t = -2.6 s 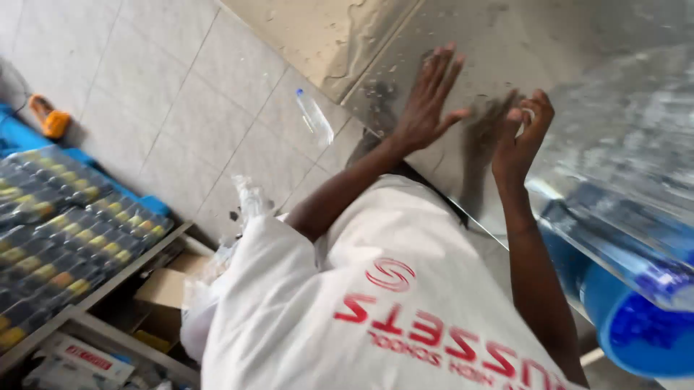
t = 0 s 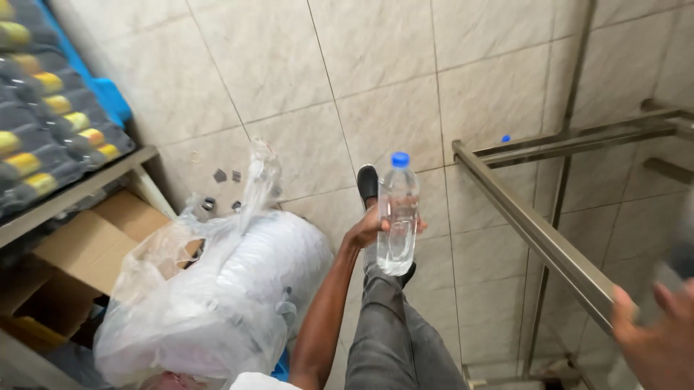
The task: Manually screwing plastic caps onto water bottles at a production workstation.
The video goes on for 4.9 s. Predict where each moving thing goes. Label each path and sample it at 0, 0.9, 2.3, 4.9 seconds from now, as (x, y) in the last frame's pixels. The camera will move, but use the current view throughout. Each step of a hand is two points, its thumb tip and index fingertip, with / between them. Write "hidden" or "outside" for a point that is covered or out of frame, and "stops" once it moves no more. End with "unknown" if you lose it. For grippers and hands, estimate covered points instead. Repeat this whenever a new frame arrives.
clear water bottle with blue cap: (398, 217) outside outside hidden
left hand: (386, 230)/(419, 203) outside outside outside
right hand: (601, 289)/(646, 287) outside outside (553, 374)/(589, 378)

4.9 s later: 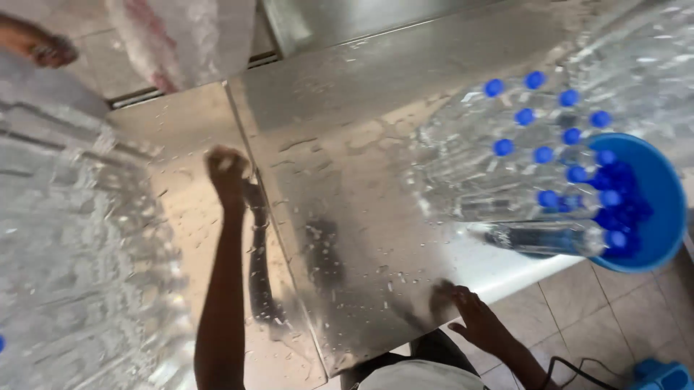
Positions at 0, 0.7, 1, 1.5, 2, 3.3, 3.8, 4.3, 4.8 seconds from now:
clear water bottle with blue cap: (458, 160) (432, 158) (449, 227) (421, 297) (395, 336) (233, 210) (94, 156) hidden hidden
left hand: (235, 158)/(222, 151) (470, 183)/(436, 148) (483, 267)/(451, 217) (462, 358)/(443, 301) (410, 372)/(416, 312) (247, 310)/(180, 299) outside (260, 377)/(238, 365) (328, 315)/(311, 293)
right hand: (450, 325)/(449, 295) (552, 279)/(537, 262) (544, 238)/(530, 235) (487, 292)/(479, 268) (458, 342)/(445, 308) (184, 211)/(186, 187) (11, 135)/(10, 110) unknown

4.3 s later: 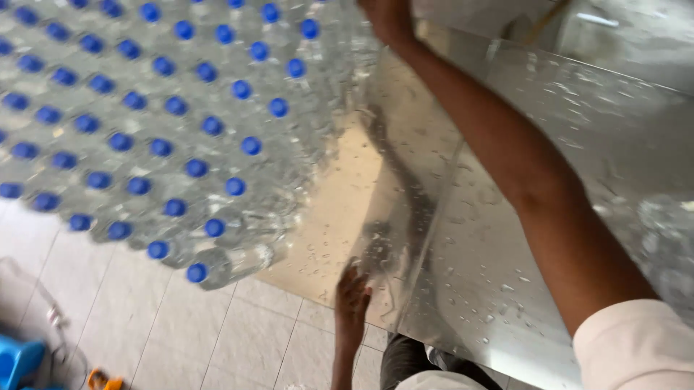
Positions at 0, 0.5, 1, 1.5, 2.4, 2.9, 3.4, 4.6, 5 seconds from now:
clear water bottle with blue cap: hidden (689, 216) (634, 226) (535, 315) (526, 311) (521, 337) (514, 328) (465, 208) (394, 94)
left hand: (369, 291)/(355, 269) (460, 291)/(454, 263) (608, 326)/(593, 265) (584, 375)/(583, 300) (541, 358)/(554, 297) (529, 389)/(547, 334) outside/(548, 333) (469, 246)/(453, 189) (402, 268)/(376, 235)

